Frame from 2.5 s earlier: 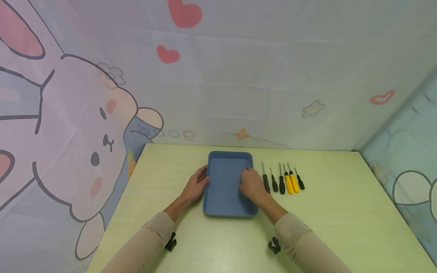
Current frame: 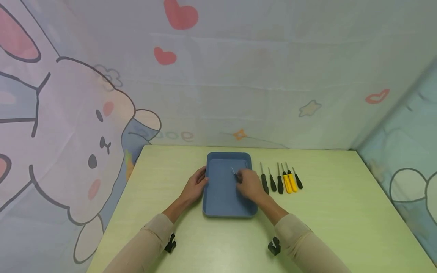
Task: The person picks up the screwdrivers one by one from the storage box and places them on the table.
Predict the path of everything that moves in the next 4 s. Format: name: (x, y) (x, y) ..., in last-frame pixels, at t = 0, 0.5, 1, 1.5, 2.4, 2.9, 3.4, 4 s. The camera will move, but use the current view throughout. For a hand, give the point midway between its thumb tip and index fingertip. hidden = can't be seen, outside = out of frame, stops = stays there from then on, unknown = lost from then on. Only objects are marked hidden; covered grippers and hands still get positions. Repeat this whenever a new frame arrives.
small black screwdriver: (237, 176) (241, 174) (244, 173) (248, 171) (255, 170) (259, 169) (264, 167) (269, 166)
right hand: (236, 178) (238, 175) (241, 173) (245, 172) (251, 169) (255, 169) (260, 168) (265, 167)

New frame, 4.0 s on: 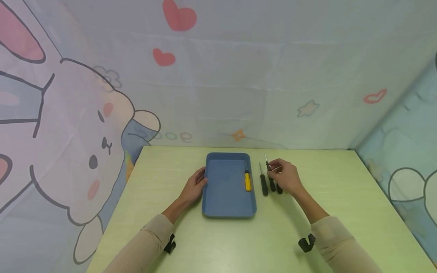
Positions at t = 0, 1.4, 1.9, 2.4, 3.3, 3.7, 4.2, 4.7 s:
small black screwdriver: (268, 166) (281, 165) (285, 165) (289, 164) (298, 166) (301, 169) (304, 172) (304, 175)
right hand: (264, 167) (276, 166) (279, 166) (283, 165) (292, 166) (295, 167) (298, 171) (298, 174)

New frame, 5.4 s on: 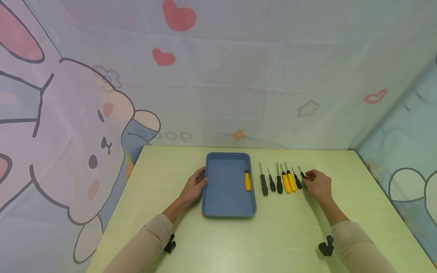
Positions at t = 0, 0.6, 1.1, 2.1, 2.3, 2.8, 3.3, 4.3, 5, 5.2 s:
right hand: (297, 175) (298, 174) (296, 170) (277, 162) (273, 162) (265, 163) (256, 165) (241, 172) (232, 180) (229, 181)

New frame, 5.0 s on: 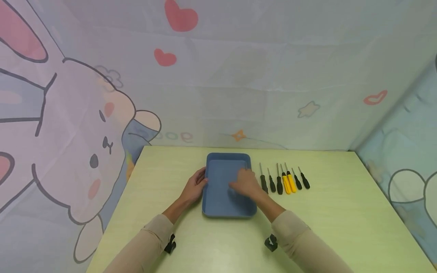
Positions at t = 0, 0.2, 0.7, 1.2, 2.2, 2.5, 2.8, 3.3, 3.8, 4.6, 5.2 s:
yellow-handled screwdriver: hidden hidden hidden hidden (236, 177) (236, 178) (238, 176) (243, 174) (250, 171) (262, 168) (273, 168)
right hand: (232, 180) (230, 181) (233, 178) (238, 177) (237, 177) (236, 177) (235, 174) (239, 172) (246, 170) (258, 166) (268, 166)

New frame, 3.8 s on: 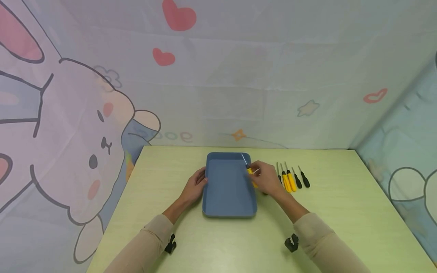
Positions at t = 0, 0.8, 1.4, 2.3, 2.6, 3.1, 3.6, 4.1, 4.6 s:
yellow-handled screwdriver: (250, 171) (262, 167) (273, 167) (288, 165) (295, 166) (303, 167) (309, 169) (312, 175) (311, 176)
right hand: (245, 169) (258, 165) (268, 165) (282, 164) (288, 164) (297, 165) (303, 167) (305, 172) (305, 173)

